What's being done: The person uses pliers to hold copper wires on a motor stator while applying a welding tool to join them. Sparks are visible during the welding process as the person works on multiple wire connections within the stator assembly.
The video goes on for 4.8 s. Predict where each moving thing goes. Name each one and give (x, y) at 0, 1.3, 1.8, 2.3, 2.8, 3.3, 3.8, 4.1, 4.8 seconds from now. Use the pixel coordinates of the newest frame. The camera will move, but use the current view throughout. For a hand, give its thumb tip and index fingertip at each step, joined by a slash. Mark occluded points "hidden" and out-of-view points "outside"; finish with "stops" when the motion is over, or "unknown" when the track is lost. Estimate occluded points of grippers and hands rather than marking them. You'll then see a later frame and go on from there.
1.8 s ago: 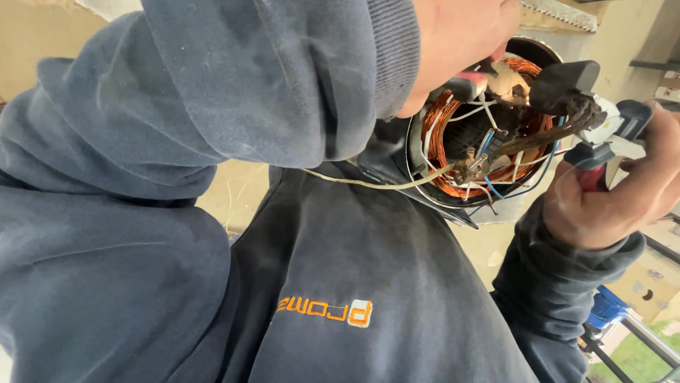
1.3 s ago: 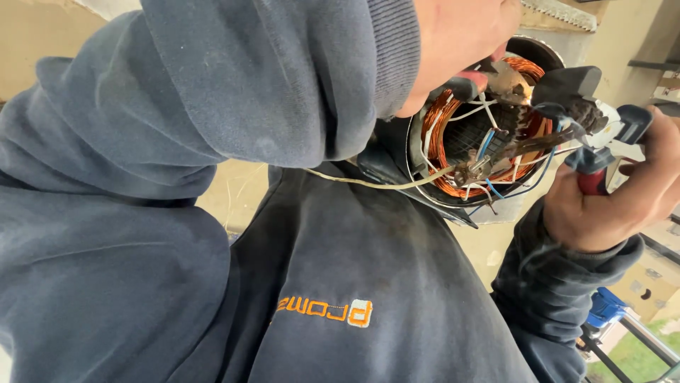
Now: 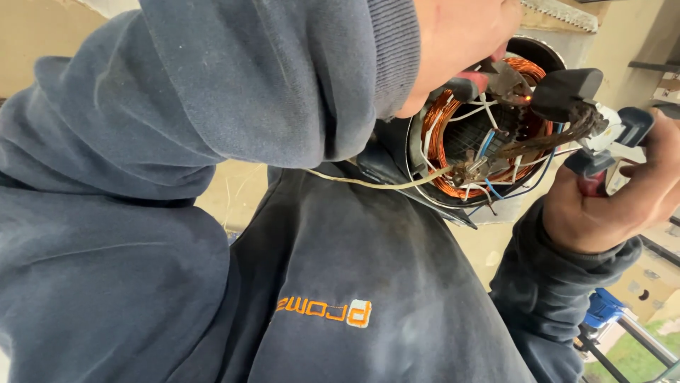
red and black pliers: (492, 82) (463, 65) (469, 70) (469, 69) (485, 78) (494, 88) (489, 85) stops
welding tool (pliers with carbon electrode and cable): (594, 124) (519, 218) (517, 212) (515, 210) (519, 209) (557, 188) (552, 161) stops
left hand: (453, 72)/(469, 43) (399, 81)/(520, 2) (401, 79)/(523, 7) (399, 76)/(521, 4) (415, 81)/(541, 8) (413, 89)/(510, 23) (416, 96)/(493, 36) (411, 94)/(483, 42) (405, 95)/(477, 43)
right hand: (592, 176)/(642, 133) (539, 208)/(593, 203) (541, 211)/(589, 200) (536, 213)/(589, 202) (543, 210)/(593, 200) (571, 184)/(623, 174) (558, 183)/(599, 158) stops

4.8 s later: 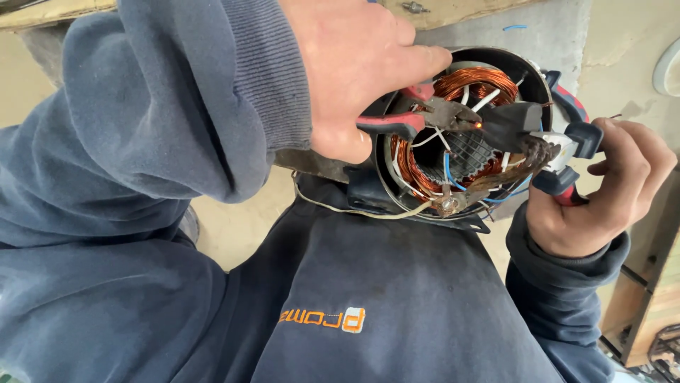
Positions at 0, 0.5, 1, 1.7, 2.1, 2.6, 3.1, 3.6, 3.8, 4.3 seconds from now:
red and black pliers: (437, 113) (435, 112) (431, 108) (299, 157) (359, 279) (374, 266) (400, 251) (314, 317) (344, 264) (278, 260)
welding tool (pliers with carbon electrode and cable): (548, 151) (542, 148) (543, 178) (479, 280) (486, 320) (500, 328) (502, 319) (501, 313) (498, 316) (493, 306)
left hand: (361, 140)/(416, 77) (358, 139)/(429, 66) (345, 131)/(434, 62) (283, 209)/(303, 118) (372, 324)/(371, 245) (392, 297)/(369, 260) (399, 289)/(397, 266) (349, 345)/(354, 324) (368, 289)/(373, 280) (291, 283)/(323, 277)
right hand: (558, 172)/(593, 140) (550, 166)/(591, 137) (555, 177)/(603, 152) (513, 269)/(553, 260) (514, 289)/(538, 292) (521, 295)/(542, 299) (526, 295)/(545, 296) (522, 292)/(543, 292) (522, 294)/(538, 293) (516, 285)/(530, 280)

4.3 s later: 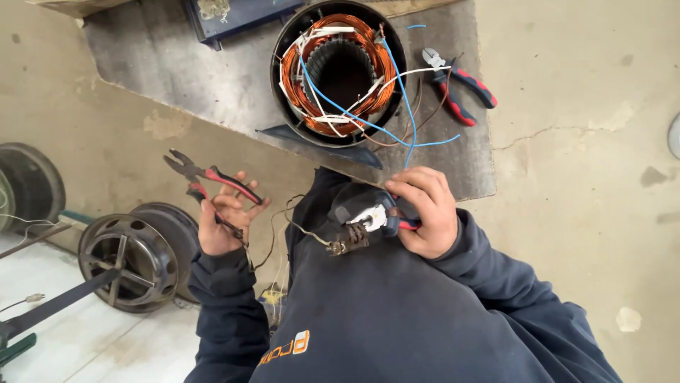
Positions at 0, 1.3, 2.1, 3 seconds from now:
red and black pliers: (193, 173) outside outside (353, 1)
welding tool (pliers with carbon electrode and cable): (368, 220) (582, 221) (517, 179) (500, 149)
left hand: (204, 202)/(236, 206) outside (301, 2)/outside outside
right hand: (398, 210)/(391, 183) (531, 210)/(601, 203) (484, 190)/(534, 165) (474, 147)/(527, 133)

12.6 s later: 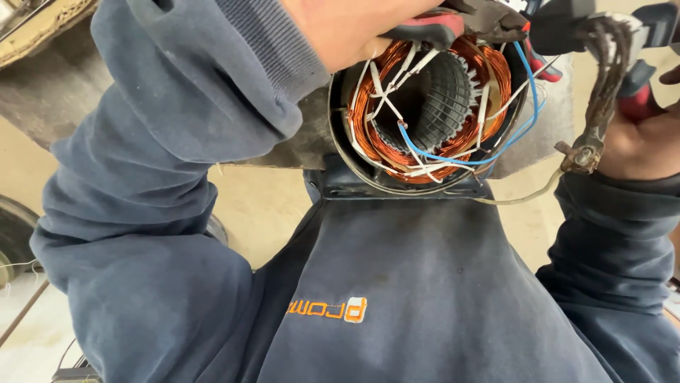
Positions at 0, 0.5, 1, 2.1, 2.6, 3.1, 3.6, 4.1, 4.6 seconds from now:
red and black pliers: (476, 15) (478, 14) (481, 12) (467, 16) (487, 17) (475, 23) (473, 27) (468, 27) (465, 28)
welding tool (pliers with carbon electrode and cable): hidden hidden (633, 54) (607, 54) (597, 59) (581, 64) (593, 66) (584, 62) (585, 55)

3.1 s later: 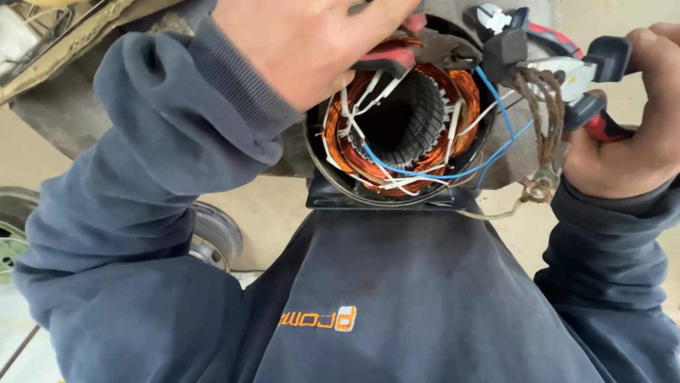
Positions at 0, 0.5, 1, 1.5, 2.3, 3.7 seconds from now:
welding tool (pliers with carbon electrode and cable): (561, 79) (569, 82) (562, 77) (565, 69) (588, 79) (556, 67)
left hand: (365, 36)/(386, 7) (373, 43)/(387, 23) (370, 41)/(388, 21) (370, 40)/(389, 16) (391, 55)/(392, 17) (375, 54)/(373, 25)
right hand: (595, 110)/(627, 71) (556, 111)/(625, 62) (555, 110)/(627, 62) (568, 113)/(624, 64) (585, 112)/(648, 69) (589, 108)/(621, 64)

